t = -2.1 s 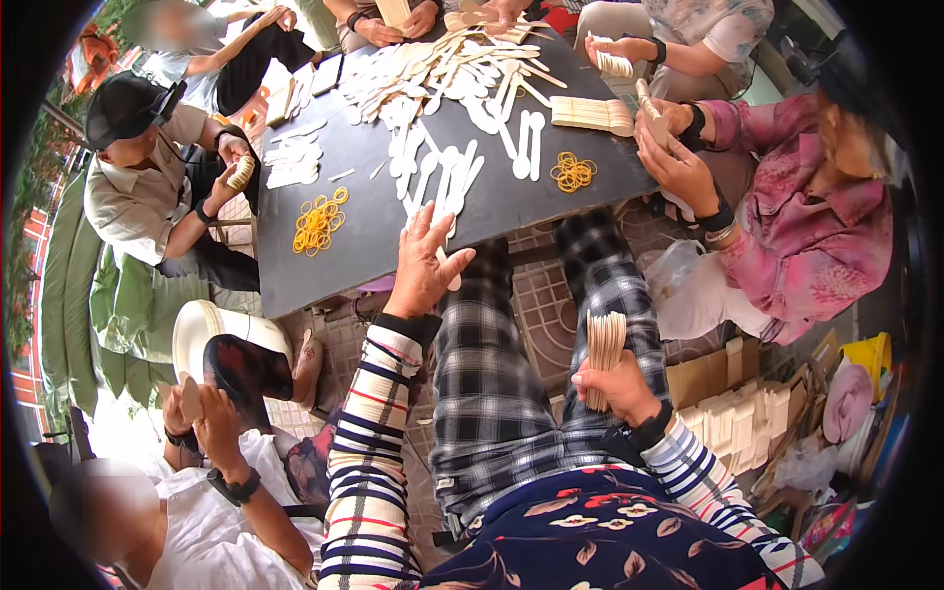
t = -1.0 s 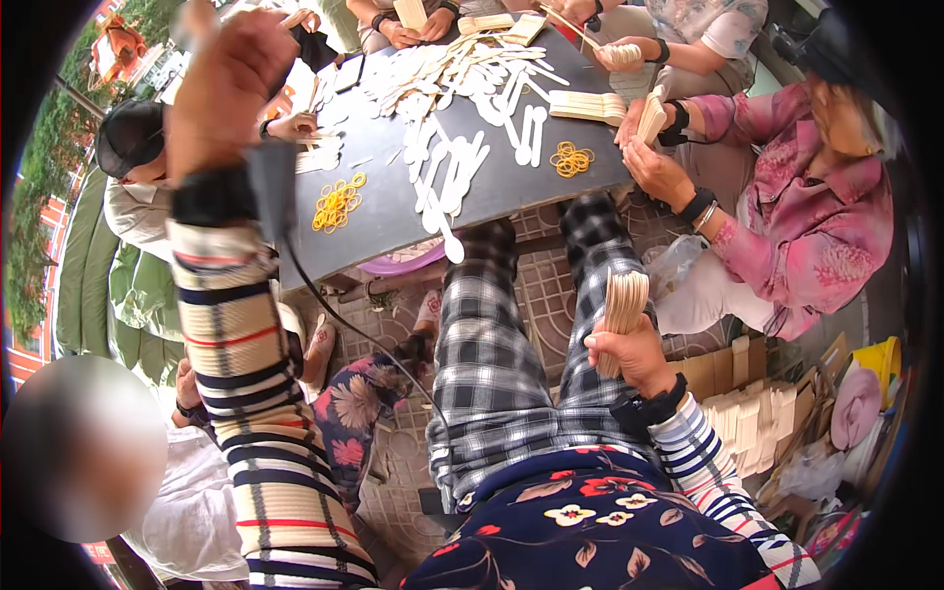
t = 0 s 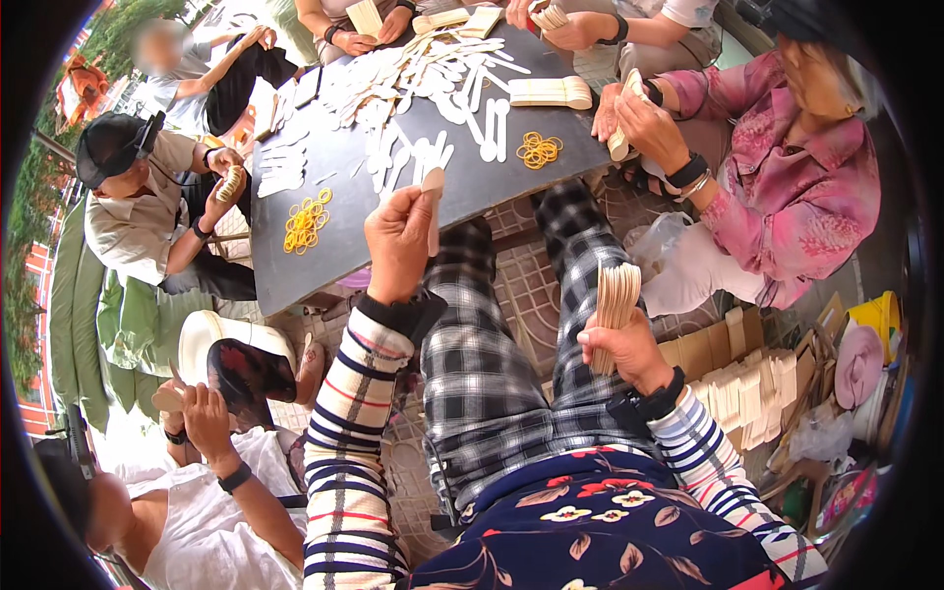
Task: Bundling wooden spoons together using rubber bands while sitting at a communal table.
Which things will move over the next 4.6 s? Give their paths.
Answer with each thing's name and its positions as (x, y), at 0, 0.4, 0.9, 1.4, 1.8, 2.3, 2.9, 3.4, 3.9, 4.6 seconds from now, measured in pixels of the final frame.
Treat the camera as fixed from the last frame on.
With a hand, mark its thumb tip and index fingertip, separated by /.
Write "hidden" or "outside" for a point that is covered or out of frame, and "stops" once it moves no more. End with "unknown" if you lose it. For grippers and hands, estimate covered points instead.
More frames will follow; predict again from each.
bundle of wooden spoons: (612, 316) (610, 297) (606, 316) (584, 337) (582, 339) (581, 354) (581, 353) (587, 346) (566, 324) (578, 331)
wooden spoon: (432, 208) (549, 302) (577, 332) (561, 331) hidden hidden hidden hidden hidden hidden
wooden spoon: hidden (390, 215) (390, 215) (390, 215) (390, 215) (390, 215) (384, 215) (355, 241) (524, 324) hidden
left hand: (429, 196)/(434, 195) (531, 273)/(528, 277) (556, 298)/(557, 301) (566, 326)/(568, 308) (569, 340)/(573, 297) (578, 342)/(565, 305) (408, 254)/(391, 226) (352, 253)/(346, 244) (512, 312)/(517, 319) (455, 212)/(435, 197)
right hand: (583, 335)/(588, 335) (580, 319)/(582, 320) (583, 338)/(572, 321) (566, 364)/(553, 340) (566, 376)/(553, 361) (562, 386)/(556, 372) (564, 378)/(565, 375) (567, 372)/(568, 370) (571, 345)/(571, 334) (572, 357)/(568, 339)

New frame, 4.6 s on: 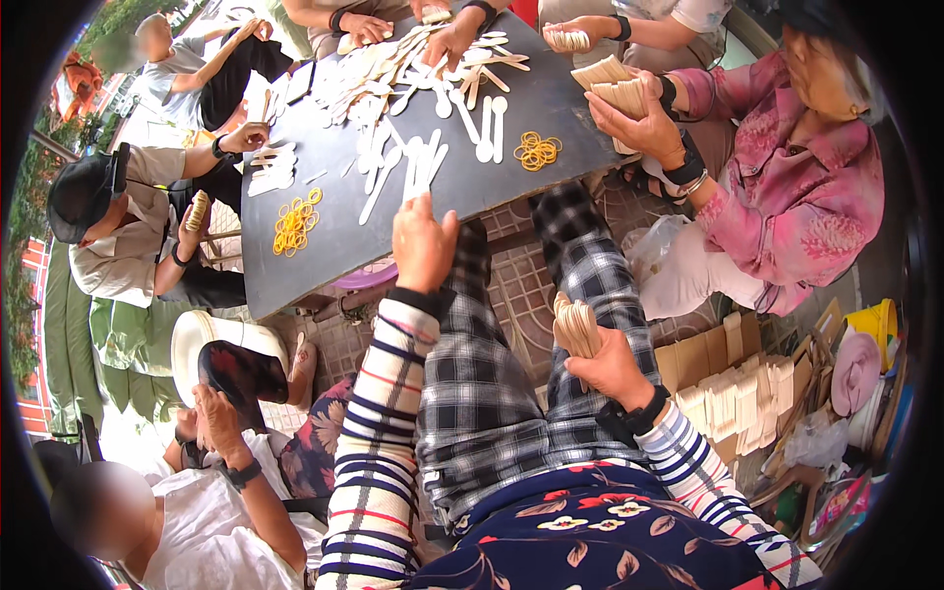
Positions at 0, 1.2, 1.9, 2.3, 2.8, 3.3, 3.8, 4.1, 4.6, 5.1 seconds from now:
bundle of wooden spoons: (577, 336) (602, 313) (579, 337) (576, 347) (574, 354) (575, 367) (559, 400) (548, 406) (548, 398) (566, 367)
wooden spoon: (420, 178) (469, 203) (545, 329) (549, 338) hidden hidden hidden hidden hidden hidden
left hand: (449, 212)/(429, 196) (417, 210)/(423, 210) (561, 330)/(566, 312) (571, 341)/(578, 318) (577, 354)/(576, 321) (576, 350)/(572, 305) (553, 400)/(548, 351) (556, 390)/(546, 336) (558, 374)/(552, 345) (437, 237)/(406, 207)
right hand: (570, 363)/(566, 344) (589, 348)/(585, 333) (561, 366)/(556, 351) (559, 375)/(552, 362) (559, 387)/(550, 370) (560, 395)/(548, 384) (547, 427)/(538, 416) (538, 440)/(532, 431) (537, 432)/(534, 427) (548, 399)/(546, 392)

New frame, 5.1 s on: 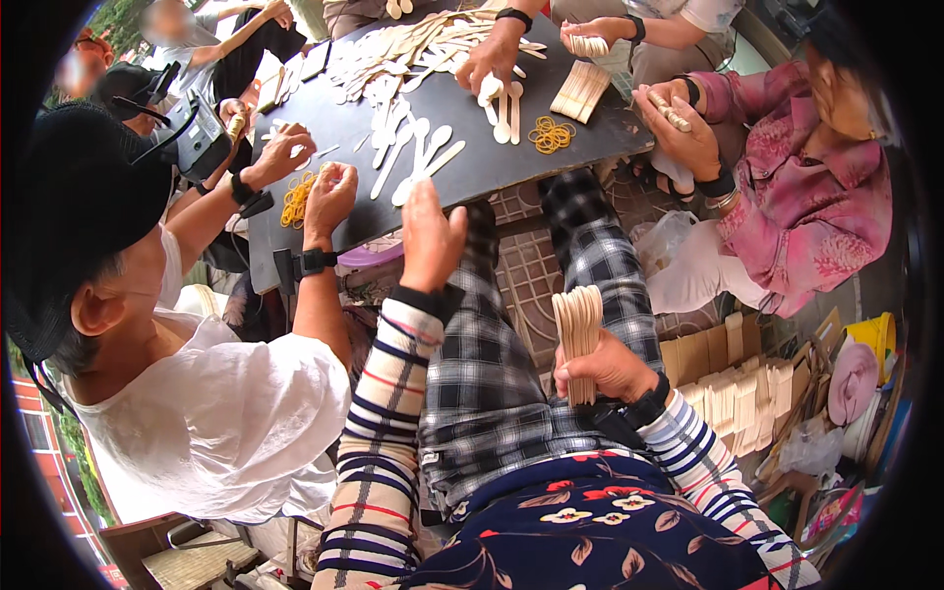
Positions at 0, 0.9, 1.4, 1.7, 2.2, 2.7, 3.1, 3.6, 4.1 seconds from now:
bundle of wooden spoons: (578, 342) (576, 342) (585, 286) (576, 320) (585, 323) (581, 326) (576, 330) (576, 328) (623, 288)
wooden spoon: (431, 170) (408, 170) (534, 293) (552, 310) (558, 311) hidden hidden hidden hidden
wooden spoon: (388, 164) (388, 164) (388, 164) (388, 164) (388, 164) (388, 164) (393, 154) (388, 161) (597, 280)
left hand: (456, 210)/(427, 180) (393, 189)/(391, 196) (497, 269)/(505, 266) (551, 282)/(555, 278) (559, 313)/(557, 288) (559, 300)/(553, 275) (416, 190)/(409, 183) (406, 187)/(404, 190) (564, 322)/(557, 325)
right hand: (559, 374)/(558, 367) (559, 370)/(557, 363) (587, 314)/(583, 296) (564, 346)/(560, 331) (566, 352)/(558, 332) (564, 353)/(564, 342) (560, 356)/(560, 345) (560, 354)/(559, 344) (598, 294)/(595, 288)

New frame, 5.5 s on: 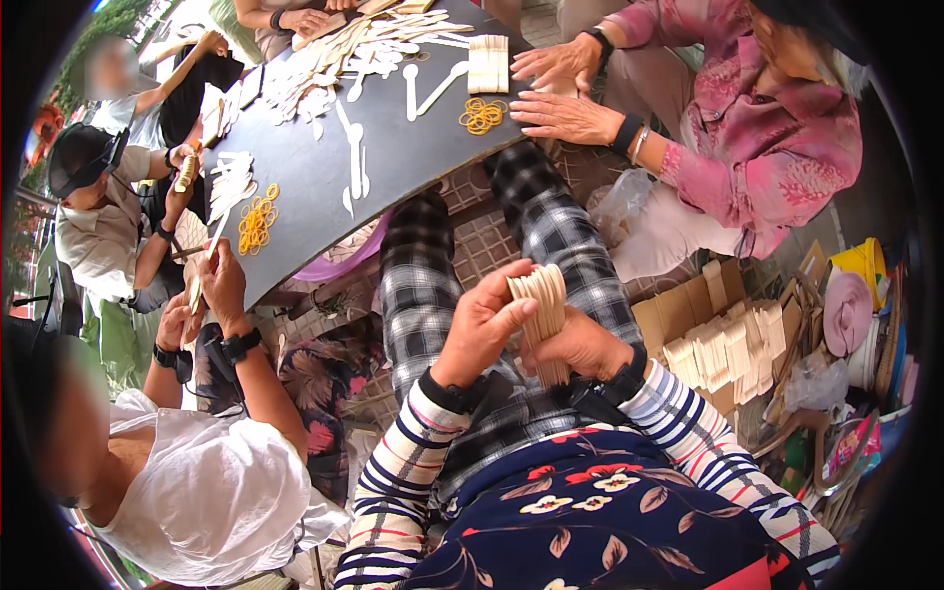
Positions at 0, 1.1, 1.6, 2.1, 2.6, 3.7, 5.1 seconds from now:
bundle of wooden spoons: (544, 320) (542, 327) (569, 284) (576, 295) (562, 299) (529, 336) (527, 359)
wooden spoon: (356, 159) (349, 149) (484, 228) (560, 297) (544, 303) hidden hidden
left hand: (532, 302)/(530, 263) (344, 177)/(340, 181) (470, 266)/(471, 267) (529, 328)/(528, 328) (535, 338)/(530, 323) (542, 324)/(533, 292) (529, 329)/(521, 317)
right hand: (529, 359)/(521, 343) (531, 364)/(525, 354) (544, 305)/(541, 298) (552, 318)/(543, 302) (544, 331)/(537, 307) (523, 381)/(512, 354) (520, 395)/(512, 383)

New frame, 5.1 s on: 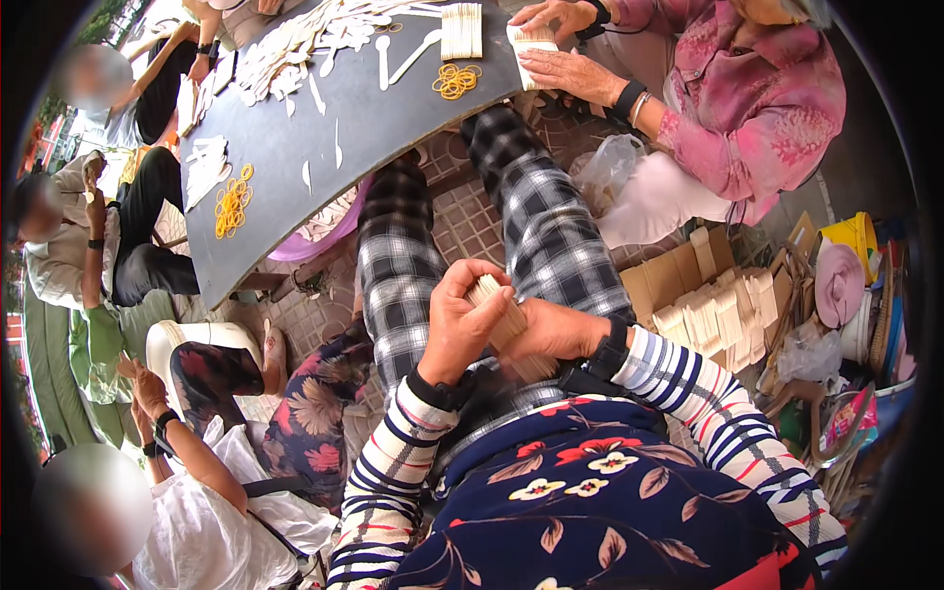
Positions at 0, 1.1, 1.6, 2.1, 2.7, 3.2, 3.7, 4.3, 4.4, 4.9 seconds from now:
bundle of wooden spoons: (509, 324) (513, 316) (519, 323) (524, 308) (527, 305) (533, 296) stops
wooden spoon: hidden hidden hidden hidden hidden hidden (276, 97) (298, 127) (307, 125) hidden
left hand: (509, 290)/(500, 278) (518, 299)/(504, 247) (519, 295)/(512, 264) (362, 177)/(304, 166) (353, 109)/(302, 106) (347, 97)/(313, 93) (313, 95)/(286, 102) (341, 128)/(307, 131) (344, 124)/(314, 128) (355, 79)/(313, 77)
right hand: (503, 364)/(494, 352) (508, 358)/(499, 346) (511, 361)/(503, 351) (514, 339)/(509, 333) (516, 335)/(511, 329) (521, 319)/(518, 317) stops

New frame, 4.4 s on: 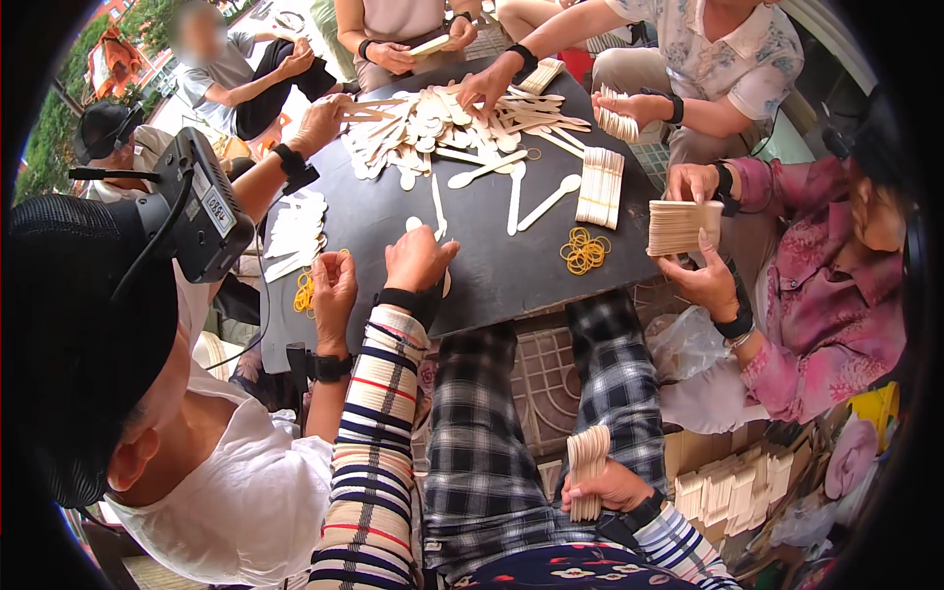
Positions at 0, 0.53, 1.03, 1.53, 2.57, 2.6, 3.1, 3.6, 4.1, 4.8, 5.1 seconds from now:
wooden spoon: (416, 232) hidden hidden hidden (394, 261) (394, 261) (390, 261) (398, 253) (402, 254) (406, 254) (409, 257)
wooden spoon: hidden hidden (417, 160) (420, 164) (430, 206) (428, 206) (409, 234) (408, 239) (410, 235) (418, 237) (423, 243)
left hand: (456, 250)/(422, 237) (475, 194)/(431, 172) (469, 204)/(426, 174) (469, 216)/(425, 183) (474, 241)/(432, 199) (476, 245)/(435, 202) (457, 291)/(413, 253) (440, 267)/(393, 251) (400, 255)/(396, 255) stops

